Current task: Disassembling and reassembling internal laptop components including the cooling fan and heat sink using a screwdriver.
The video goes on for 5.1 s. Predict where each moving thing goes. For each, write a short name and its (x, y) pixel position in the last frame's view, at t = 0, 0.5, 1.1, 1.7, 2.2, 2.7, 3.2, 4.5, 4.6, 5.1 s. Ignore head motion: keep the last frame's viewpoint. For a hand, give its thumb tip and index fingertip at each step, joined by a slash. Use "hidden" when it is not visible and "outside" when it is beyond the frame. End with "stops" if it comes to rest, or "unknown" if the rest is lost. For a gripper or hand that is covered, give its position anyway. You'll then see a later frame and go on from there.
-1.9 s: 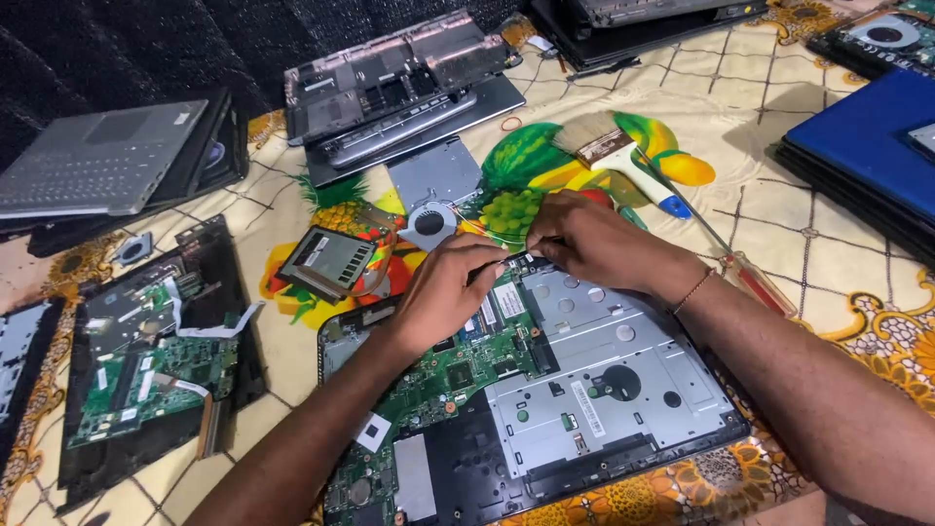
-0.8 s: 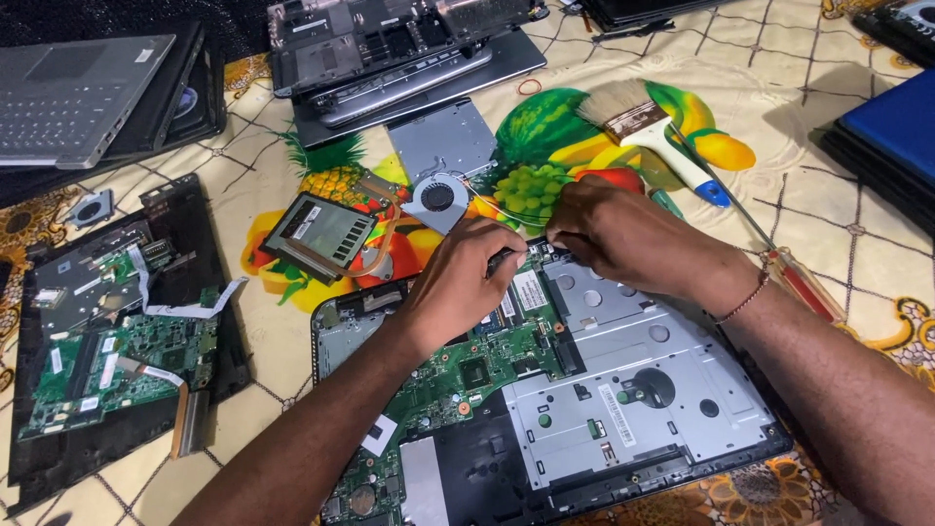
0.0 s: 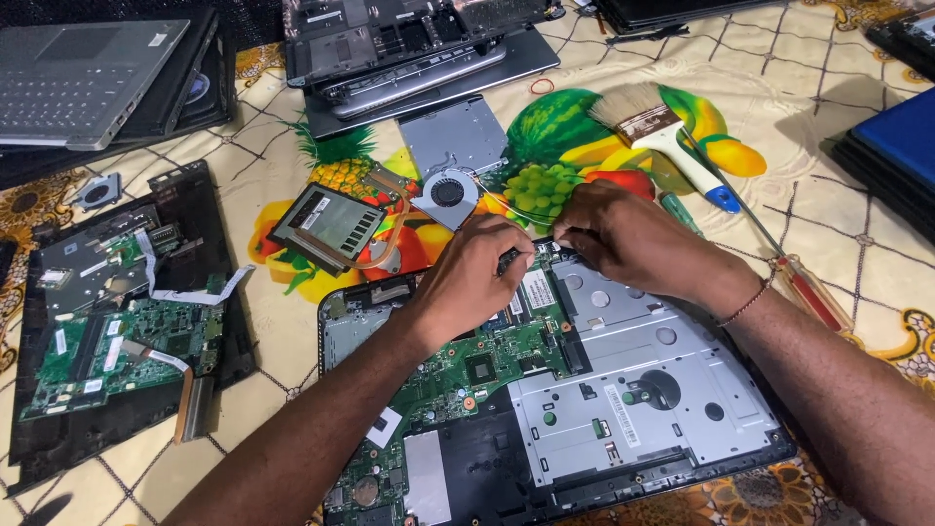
small green screwdriver: (681, 215) (681, 215) (681, 215) (681, 215) (681, 215) (681, 215) (681, 215) (737, 177) (738, 142) (609, 194)
left hand: (522, 259)/(529, 253) (521, 259)/(526, 256) (519, 257)/(522, 261) (518, 255)/(518, 264) (517, 254)/(519, 261) (519, 255)/(520, 257) (518, 255)/(521, 263) (524, 257)/(539, 236) (525, 261)/(535, 238) (519, 254)/(548, 238)
right hand: (570, 242)/(551, 242) (572, 236)/(556, 241) (572, 240)/(558, 243) (569, 240)/(555, 242) (573, 238)/(563, 246) (568, 237)/(559, 247) (567, 242)/(560, 249) (751, 241)/(767, 252) (688, 231)/(691, 228) (575, 231)/(567, 235)

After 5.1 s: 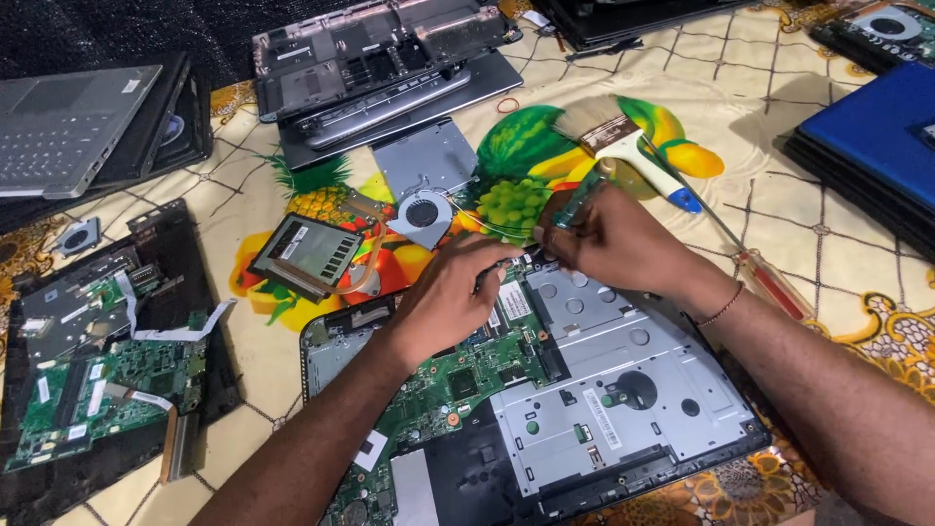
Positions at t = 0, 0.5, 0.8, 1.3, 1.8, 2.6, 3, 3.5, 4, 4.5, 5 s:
small green screwdriver: (574, 203) (552, 203) (549, 198) (559, 195) (551, 197) (706, 168) (701, 162) (696, 175) (690, 191) stops
silver laptop cooling fan: (421, 218) (421, 218) (421, 218) (421, 218) (421, 218) (421, 218) (421, 218) (421, 218) (421, 218) (417, 228) (387, 207)
left hand: (492, 267)/(519, 250) (491, 272)/(518, 254) (491, 278)/(517, 260) (490, 270)/(516, 257) (496, 269)/(516, 255) (446, 200)/(452, 161) (317, 199)/(320, 142) (288, 320)/(302, 304) (318, 339)/(327, 317) (323, 335)/(324, 316) (316, 337)/(319, 318)
right hand: (544, 241)/(537, 245) (525, 239)/(543, 261) (528, 234)/(532, 251) (538, 233)/(537, 243) (528, 231)/(530, 247) (682, 176)/(728, 202) (680, 171)/(744, 172) (689, 150)/(714, 159) (496, 227)/(475, 200) (443, 247)/(393, 221) (390, 248)/(381, 217)

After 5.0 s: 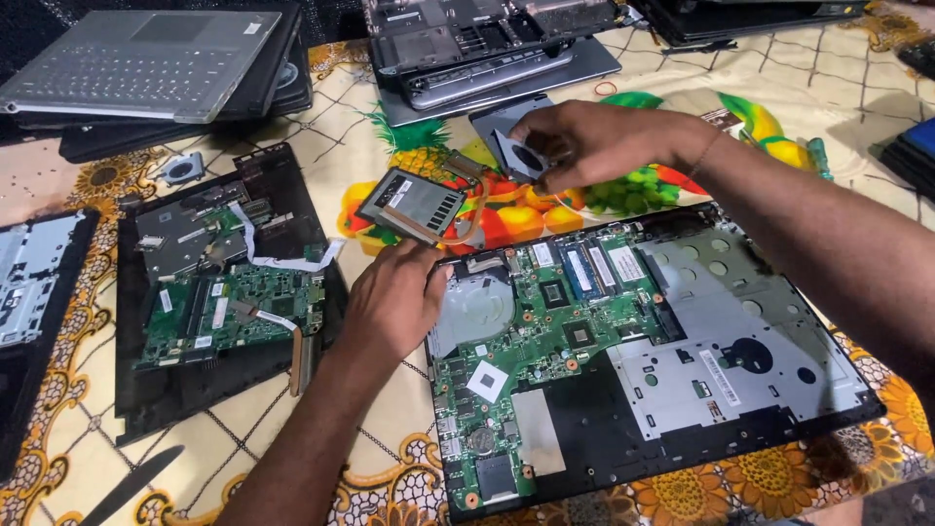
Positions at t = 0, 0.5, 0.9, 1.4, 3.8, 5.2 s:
silver laptop cooling fan: (522, 156) (489, 227) (473, 247) (451, 241) (467, 265) (452, 252)
left hand: (444, 271)/(439, 257) (432, 247)/(438, 239) (446, 255)/(441, 226) (431, 248)/(428, 217) (450, 300)/(428, 298) (470, 287)/(424, 286)
right hand: (544, 186)/(527, 161) (498, 257)/(481, 219) (483, 269)/(464, 236) (534, 208)/(514, 204) unknown

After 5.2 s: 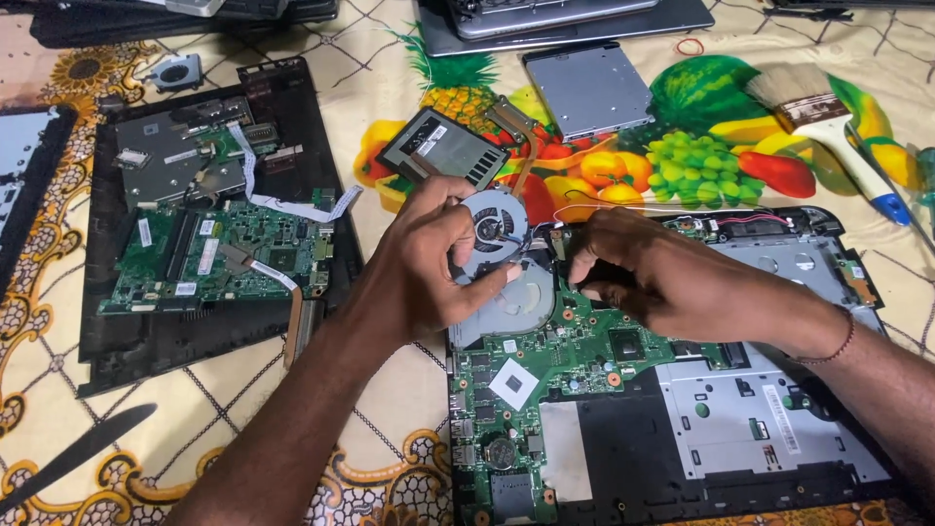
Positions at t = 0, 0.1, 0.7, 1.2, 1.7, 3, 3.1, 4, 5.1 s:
left hand: (508, 277)/(454, 268) (511, 280)/(454, 266) (508, 272)/(453, 263) (504, 268)/(448, 259) (507, 266)/(449, 257) (510, 281)/(482, 258) stops
right hand: (599, 298)/(579, 299) (610, 298)/(582, 298) (601, 289)/(572, 279) (595, 296)/(579, 291) (595, 289)/(579, 287) (600, 259)/(572, 241) (590, 256)/(571, 241) (579, 264)/(569, 259) (567, 269)/(570, 254)

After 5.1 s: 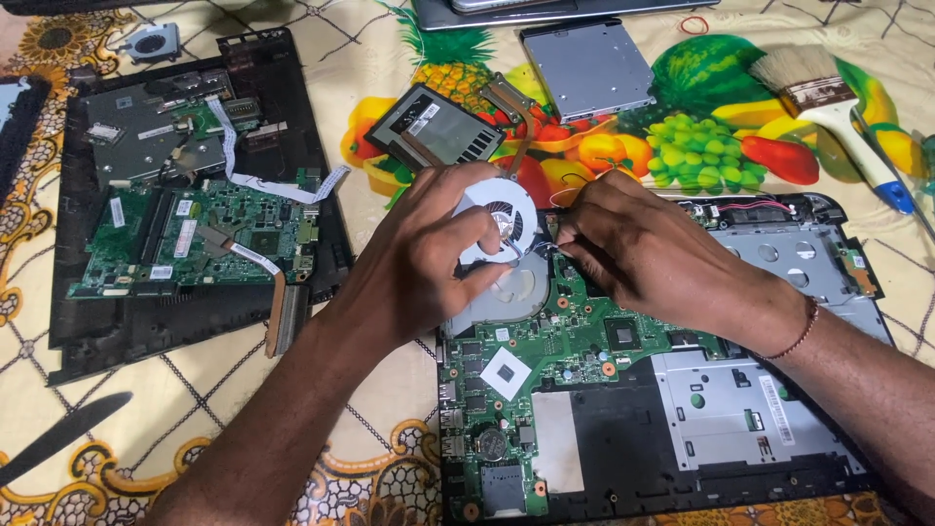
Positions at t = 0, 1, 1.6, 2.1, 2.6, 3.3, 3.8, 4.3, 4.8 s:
silver laptop cooling fan: (495, 224) (497, 224) (497, 226) (499, 237) (504, 258) (509, 249) (520, 269) (516, 283) (511, 278)
left hand: (503, 271)/(479, 248) (501, 272)/(480, 250) (503, 273)/(483, 249) (503, 287)/(481, 262) (516, 309)/(488, 251) (492, 251)/(508, 193) (480, 298)/(496, 286) (501, 331)/(513, 308) (500, 324)/(498, 270)
right hand: (563, 255)/(566, 239) (569, 255)/(569, 245) (571, 269)/(572, 262) (626, 258)/(573, 237) (637, 259)/(597, 231) (625, 261)/(604, 234) (618, 262)/(601, 237) stops

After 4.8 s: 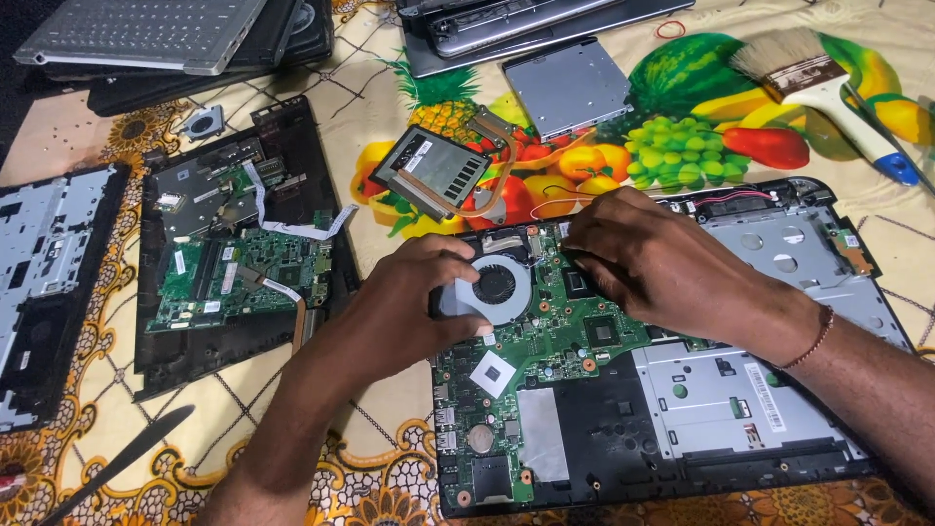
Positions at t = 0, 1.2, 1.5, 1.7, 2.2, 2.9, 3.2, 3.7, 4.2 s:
left hand: (483, 331)/(481, 283) (483, 339)/(477, 240) (455, 294)/(457, 260) (460, 302)/(463, 267) (460, 318)/(464, 270) (460, 317)/(464, 269) (460, 318)/(466, 270) (478, 329)/(482, 277) (469, 320)/(477, 275)
right hand: (580, 272)/(566, 250) (579, 273)/(562, 250) (587, 276)/(559, 253) (594, 294)/(538, 278) (534, 292)/(513, 290) (539, 297)/(495, 294) (607, 267)/(521, 259) outside (930, 123)/(902, 92)

